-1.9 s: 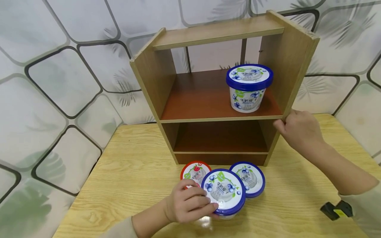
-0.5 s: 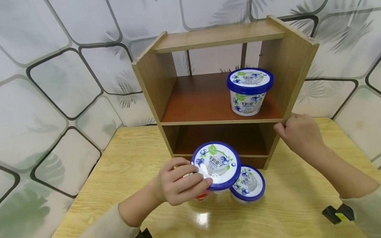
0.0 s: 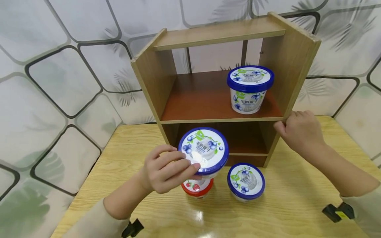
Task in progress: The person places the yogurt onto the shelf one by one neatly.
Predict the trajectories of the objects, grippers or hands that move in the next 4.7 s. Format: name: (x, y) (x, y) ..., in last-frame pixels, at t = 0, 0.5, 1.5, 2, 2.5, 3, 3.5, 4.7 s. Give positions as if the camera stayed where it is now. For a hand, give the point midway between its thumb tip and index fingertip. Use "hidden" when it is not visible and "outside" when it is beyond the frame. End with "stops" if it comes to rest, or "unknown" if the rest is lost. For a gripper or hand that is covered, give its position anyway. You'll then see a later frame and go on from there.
blue-lidded yogurt tub: (204, 153) (200, 142) (187, 111) (187, 105) (189, 99) (189, 95) stops
left hand: (200, 172) (196, 159) (186, 119) (187, 110) (188, 101) (187, 95) (187, 93) (189, 112)

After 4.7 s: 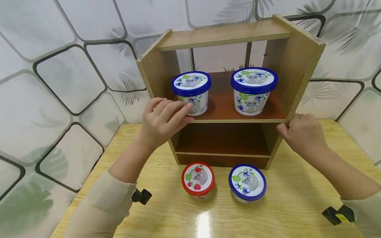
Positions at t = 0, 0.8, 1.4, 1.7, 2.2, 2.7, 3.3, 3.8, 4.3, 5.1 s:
red-lidded yogurt tub: (198, 180) (198, 180) (198, 180) (198, 180) (198, 180) (198, 180) (198, 180) (199, 180) (199, 176) (195, 173)
left hand: (193, 112) (197, 136) (197, 157) (197, 163) (199, 170) (206, 183) (209, 189) (208, 188) (201, 181) (191, 179)

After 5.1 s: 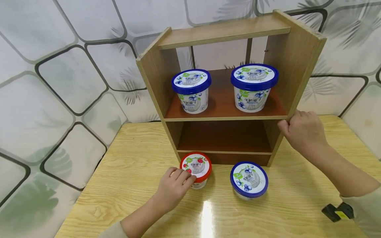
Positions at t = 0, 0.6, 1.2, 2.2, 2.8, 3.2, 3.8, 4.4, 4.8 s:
red-lidded yogurt tub: (196, 171) (200, 167) (202, 162) (219, 153) (229, 150) (236, 146) (241, 140) (245, 137) (245, 135)
left hand: (193, 176) (194, 174) (197, 170) (214, 162) (223, 159) (230, 153) (236, 147) (241, 142) (243, 138)

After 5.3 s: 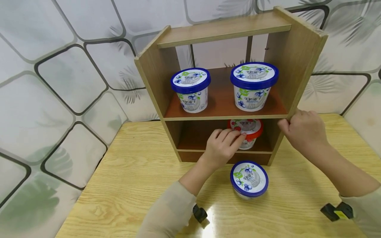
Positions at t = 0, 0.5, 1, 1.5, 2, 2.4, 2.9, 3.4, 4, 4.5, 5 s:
left hand: (243, 134) (240, 137) (240, 147) (241, 163) (246, 177) (251, 187) (253, 192) (254, 195) (251, 189) (248, 188) (247, 189)

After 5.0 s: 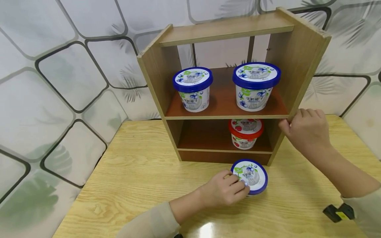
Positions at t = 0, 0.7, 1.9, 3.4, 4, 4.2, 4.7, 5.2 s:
blue-lidded yogurt tub: (249, 178) (244, 177) (228, 166) (208, 152) (200, 144) (199, 144) (198, 139) (198, 136)
left hand: (248, 188) (240, 186) (221, 176) (200, 164) (192, 152) (191, 150) (189, 144) (187, 138)

